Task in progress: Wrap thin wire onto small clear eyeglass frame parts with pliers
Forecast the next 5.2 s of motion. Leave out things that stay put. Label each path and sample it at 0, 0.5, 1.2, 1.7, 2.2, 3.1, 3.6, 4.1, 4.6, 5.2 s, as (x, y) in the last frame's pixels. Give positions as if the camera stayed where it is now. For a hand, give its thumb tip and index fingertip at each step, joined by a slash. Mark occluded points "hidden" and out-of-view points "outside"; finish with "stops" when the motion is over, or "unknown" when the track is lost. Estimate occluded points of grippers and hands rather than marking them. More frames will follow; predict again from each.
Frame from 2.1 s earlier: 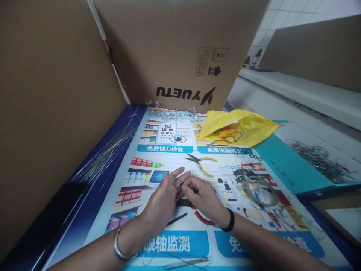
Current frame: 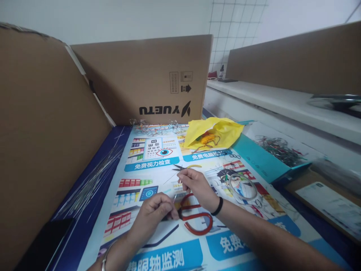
yellow-handled needle-nose pliers: (185, 169) (185, 169) (188, 170) (181, 177) (181, 179) (181, 180) (181, 181) (180, 186) stops
small clear eyeglass part with thin wire: (175, 197) (174, 199) (166, 171) (167, 175) (167, 177) stops
left hand: (172, 202)/(172, 210) (172, 198)/(175, 205) (161, 166)/(164, 166) (165, 177)/(169, 178) (165, 179)/(169, 182) (165, 180)/(170, 181) (165, 181)/(170, 182) (163, 183)/(170, 181) (162, 181)/(169, 179) (166, 181)/(172, 179)
right hand: (179, 174)/(180, 179) (180, 179)/(173, 178) (191, 171)/(190, 171) (178, 181)/(179, 177) (178, 183)/(179, 180) (180, 184)/(179, 182) (179, 184)/(179, 182) (178, 187)/(182, 195) (179, 185)/(181, 194) (181, 183)/(180, 195)

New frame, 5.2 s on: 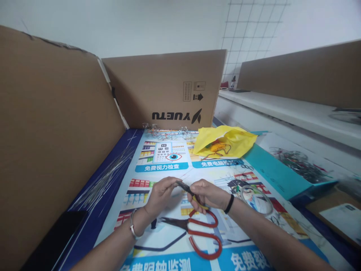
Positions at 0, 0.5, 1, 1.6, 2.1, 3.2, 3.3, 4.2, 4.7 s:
yellow-handled needle-nose pliers: (191, 193) (191, 193) (194, 178) (204, 168) (200, 172) (192, 183) stops
small clear eyeglass part with thin wire: (177, 182) (177, 183) (177, 178) (185, 188) (180, 185) (184, 189) (184, 189) (178, 184) (176, 183)
left hand: (176, 184)/(182, 182) (177, 184)/(182, 183) (172, 177)/(176, 177) (179, 185)/(183, 187) (175, 181)/(176, 182) (183, 186)/(182, 191) (183, 186)/(181, 191) (177, 187)/(177, 190) (176, 183)/(178, 188)
right hand: (192, 187)/(189, 200) (191, 188)/(189, 201) (192, 179)/(192, 184) (198, 171)/(196, 169) (195, 176)/(196, 175) (187, 184)/(187, 183) (187, 184)/(188, 184) (189, 186)/(188, 183) (195, 182)/(193, 182)

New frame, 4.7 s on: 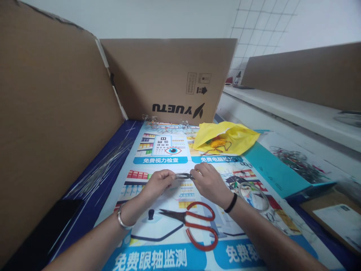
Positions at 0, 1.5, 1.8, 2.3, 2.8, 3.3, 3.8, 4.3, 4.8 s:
left hand: (176, 176)/(177, 181) (175, 179)/(173, 187) (174, 177)/(173, 185) (175, 179)/(173, 187) (174, 179)/(174, 186) (175, 178)/(172, 187) (175, 179)/(170, 189) (174, 175)/(172, 184) (175, 176)/(175, 184)

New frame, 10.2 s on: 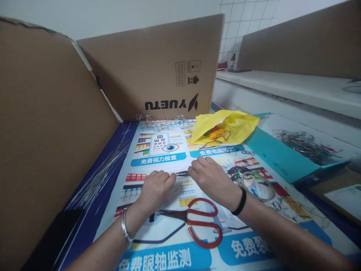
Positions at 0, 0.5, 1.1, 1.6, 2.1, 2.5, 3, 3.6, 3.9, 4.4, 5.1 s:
left hand: (175, 182)/(174, 179) (174, 183)/(175, 179) (167, 174)/(170, 174) (167, 173)/(170, 177) (168, 174)/(170, 176) (166, 174)/(170, 175) (166, 172)/(167, 176) (166, 175)/(169, 176) (170, 174)/(172, 176) (171, 175)/(172, 178) (166, 169)/(170, 174)
right hand: (194, 173)/(194, 175) (195, 174)/(195, 176) (190, 176)/(191, 174) (189, 180)/(191, 184) (190, 181)/(191, 184) (190, 182)/(191, 186) (190, 179)/(191, 181) (192, 176)/(192, 177) (192, 176)/(190, 176) (192, 177)/(190, 176) (191, 175)/(194, 175)

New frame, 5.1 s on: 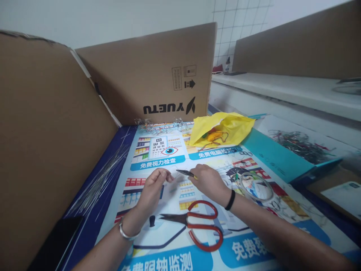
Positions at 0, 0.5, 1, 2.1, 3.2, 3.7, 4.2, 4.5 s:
yellow-handled needle-nose pliers: (191, 175) (189, 179) (189, 177) (187, 180) (186, 181) (184, 178) (187, 180) (186, 181)
small clear eyeglass part with thin wire: (174, 176) (170, 175) (166, 174) (166, 173) (171, 177) stops
left hand: (165, 173)/(169, 177) (160, 168)/(164, 172) (157, 167)/(158, 170) (159, 169)/(159, 167) (172, 180)/(175, 182) (169, 176)/(172, 178) (170, 178)/(173, 179) (167, 180)/(171, 181)
right hand: (191, 177)/(193, 178) (188, 182)/(191, 184) (185, 183)/(187, 184) (183, 186)/(188, 189) (183, 187)/(187, 190) (183, 182)/(186, 188) (183, 184)/(185, 186) (183, 184)/(188, 190)

